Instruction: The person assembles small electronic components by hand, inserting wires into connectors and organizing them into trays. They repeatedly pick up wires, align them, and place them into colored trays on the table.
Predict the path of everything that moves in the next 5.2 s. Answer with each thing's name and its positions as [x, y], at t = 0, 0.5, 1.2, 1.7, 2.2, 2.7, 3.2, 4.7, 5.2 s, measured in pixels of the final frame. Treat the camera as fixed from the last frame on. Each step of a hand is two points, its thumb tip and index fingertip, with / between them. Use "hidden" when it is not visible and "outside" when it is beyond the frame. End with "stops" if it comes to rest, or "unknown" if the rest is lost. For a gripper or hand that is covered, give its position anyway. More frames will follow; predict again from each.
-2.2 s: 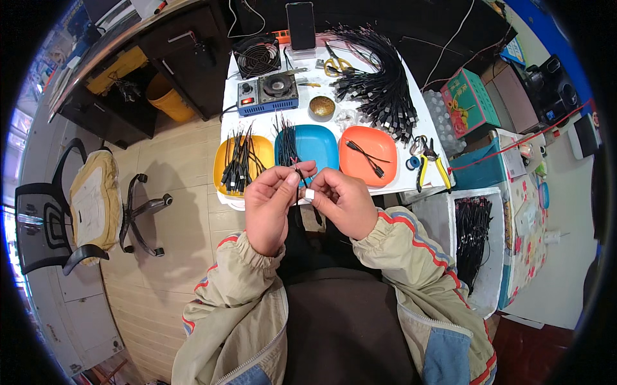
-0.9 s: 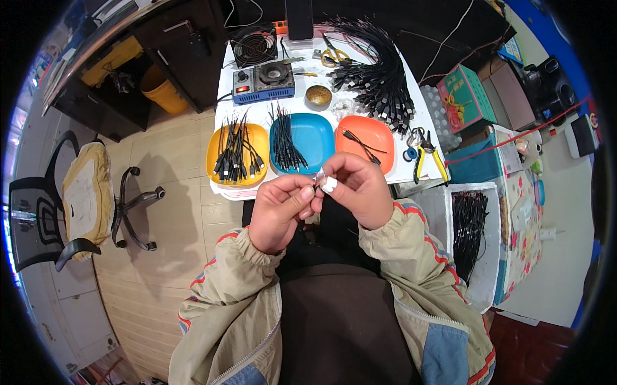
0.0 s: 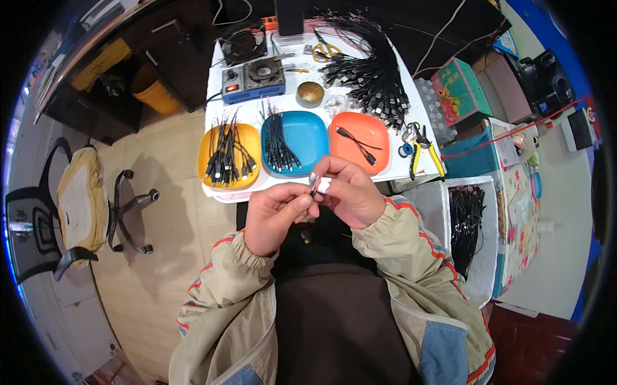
bunch of black cables: [312, 193] [304, 178] [308, 187] [318, 183] [325, 186] [329, 184] [337, 194] [309, 182] [313, 195]
short black connector cable: [357, 143] [352, 135] [339, 170] [325, 183] hidden hidden hidden hidden hidden
long black USB cable: hidden hidden hidden hidden hidden hidden hidden [313, 201] [313, 158]
left hand: [308, 200]/[315, 195] [301, 182]/[308, 178] [306, 162]/[314, 154] [320, 175]/[325, 166] [320, 181]/[331, 176] [323, 184]/[333, 180] [330, 195]/[340, 193] [307, 154]/[320, 152] [305, 195]/[316, 193]
right hand: [319, 185]/[317, 181] [363, 141]/[366, 133] [341, 164]/[340, 157] [329, 187]/[335, 180] [341, 177]/[338, 172] [342, 177]/[336, 171] [346, 182]/[337, 178] [330, 215]/[343, 211] [338, 159]/[328, 157]

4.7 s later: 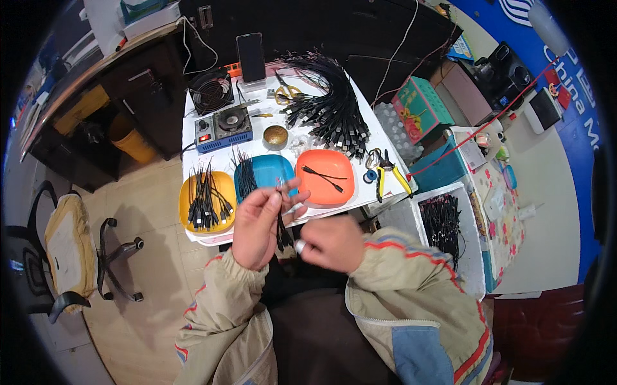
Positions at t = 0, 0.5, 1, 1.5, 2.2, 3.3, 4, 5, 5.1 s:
bunch of black cables: [281, 219] [283, 230] [286, 227] [296, 215] [306, 228] [305, 230] [310, 250] stops
long black USB cable: [287, 236] [280, 197] [291, 225] hidden hidden hidden hidden hidden hidden
left hand: [275, 195]/[286, 191] [277, 231]/[286, 228] [283, 210]/[294, 206] [292, 215]/[301, 209] [300, 230]/[310, 226] [301, 235]/[307, 232] [305, 256]/[309, 254] [306, 255]/[306, 246] [303, 256]/[303, 248]
right hand: [305, 246]/[316, 241] [304, 195]/[295, 195] [303, 208]/[300, 201] [306, 208]/[303, 200] [314, 217]/[307, 214] [307, 220]/[312, 227] [328, 249]/[321, 242] [320, 248]/[318, 249] [325, 253]/[323, 241]

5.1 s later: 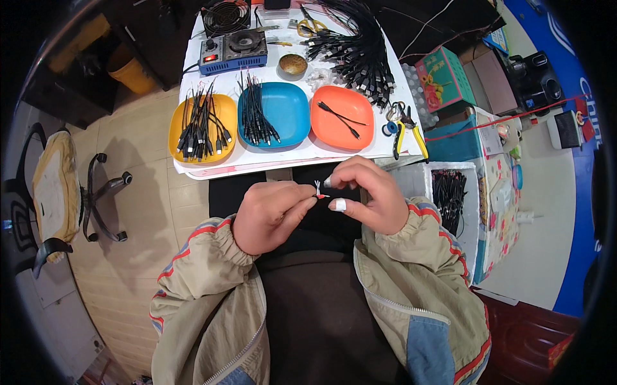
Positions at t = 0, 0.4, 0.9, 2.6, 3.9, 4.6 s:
bunch of black cables: [317, 195] [315, 199] [310, 207] [312, 201] [313, 170] [290, 66]
left hand: [310, 203]/[311, 193] [308, 206]/[310, 196] [304, 209]/[311, 205] [303, 201]/[305, 195] [306, 172]/[311, 164] [282, 72]/[283, 71]
right hand: [336, 203]/[336, 188] [328, 204]/[329, 195] [332, 210]/[327, 200] [323, 199]/[317, 198] [327, 169]/[322, 159] [312, 175]/[302, 172]

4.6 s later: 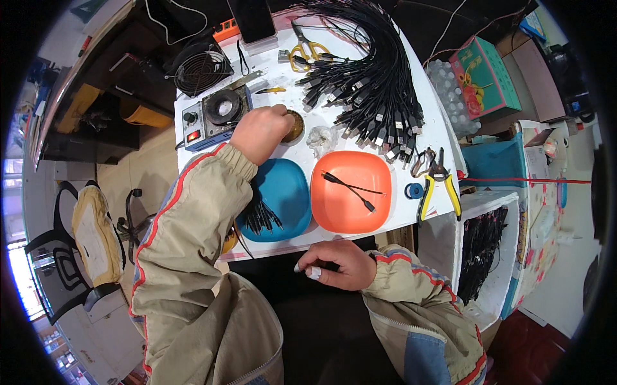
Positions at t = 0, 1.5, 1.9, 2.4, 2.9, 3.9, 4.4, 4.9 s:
bunch of black cables: [287, 119] [224, 100] [220, 99] [129, 230] [423, 234] [512, 219] hidden hidden
short black connector cable: hidden hidden hidden hidden hidden hidden [214, 192] [166, 203]
left hand: [279, 130]/[281, 128] [213, 110]/[215, 109] [211, 109]/[212, 106] [132, 243]/[125, 241] outside/[359, 361] [237, 245]/[239, 236] [202, 177]/[200, 175] [158, 201]/[159, 192]
right hand: [312, 273]/[302, 268] [314, 272]/[308, 271] [315, 270]/[307, 268] [296, 296]/[287, 289] [401, 366]/[405, 337] [504, 228]/[509, 226] [367, 232]/[366, 224] [272, 171]/[278, 168]

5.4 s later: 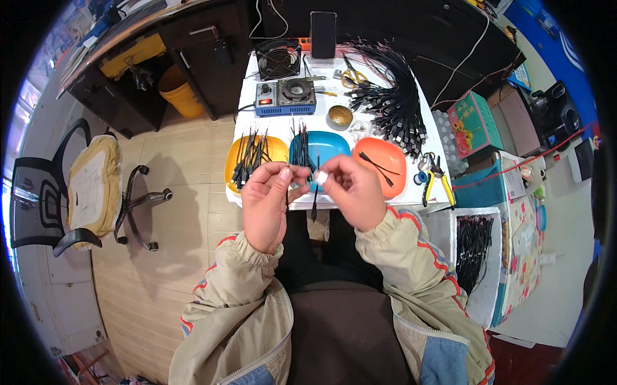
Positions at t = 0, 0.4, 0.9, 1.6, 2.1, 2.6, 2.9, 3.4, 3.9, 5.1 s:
short black connector cable: [287, 193] [318, 203] [334, 198] [339, 212] [335, 207] [325, 194] [324, 191] [344, 218] [340, 219] [350, 215]
short black connector cable: [316, 191] [322, 215] hidden hidden hidden hidden hidden hidden hidden hidden
short black connector cable: [378, 167] [378, 167] [378, 167] [378, 167] [378, 167] [373, 165] [353, 182] [357, 207] [347, 217] hidden
left hand: [286, 170]/[292, 166] [316, 189]/[324, 185] [330, 200]/[335, 195] [330, 213]/[341, 215] [331, 212]/[335, 208] [325, 200]/[326, 202] [328, 198]/[330, 198] [343, 220]/[345, 222] [338, 217]/[341, 221] [346, 216]/[352, 214]
right hand: [321, 179]/[324, 177] [322, 209]/[329, 206] [343, 196]/[345, 191] [349, 208]/[348, 202] [345, 202]/[337, 192] [389, 169]/[388, 167] [386, 186]/[385, 180] [369, 208]/[363, 192] [357, 209]/[365, 207] [362, 211]/[363, 209]

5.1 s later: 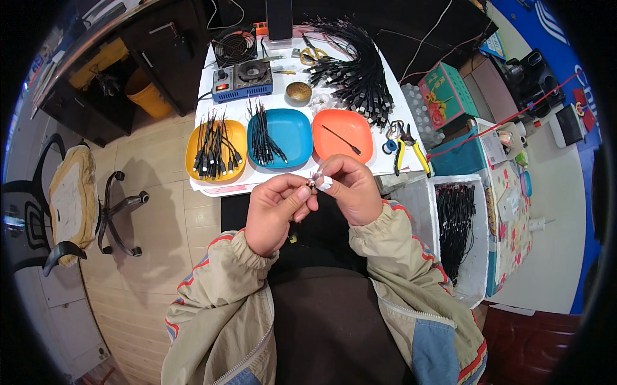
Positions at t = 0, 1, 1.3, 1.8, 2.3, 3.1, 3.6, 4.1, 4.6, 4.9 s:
short black connector cable: [310, 188] [307, 194] [299, 189] [289, 186] [312, 163] [293, 181] [310, 173] [313, 180] [320, 193] [319, 195]
long black USB cable: hidden hidden hidden [369, 60] [314, 188] [316, 167] [307, 189] hidden hidden hidden
left hand: [306, 189]/[313, 187] [304, 196]/[312, 195] [296, 185]/[302, 188] [284, 180]/[292, 181] [310, 139]/[321, 142] [289, 181]/[299, 175] [308, 175]/[319, 172] [308, 183]/[319, 181] [316, 197]/[327, 199] [316, 200]/[327, 201]
right hand: [322, 182]/[323, 180] [312, 179]/[300, 179] [358, 73]/[358, 82] [377, 54]/[383, 61] [322, 228]/[326, 219] [335, 147]/[331, 141] [322, 172]/[322, 161] [328, 172]/[321, 164] [328, 180]/[317, 176] [325, 185]/[318, 180]

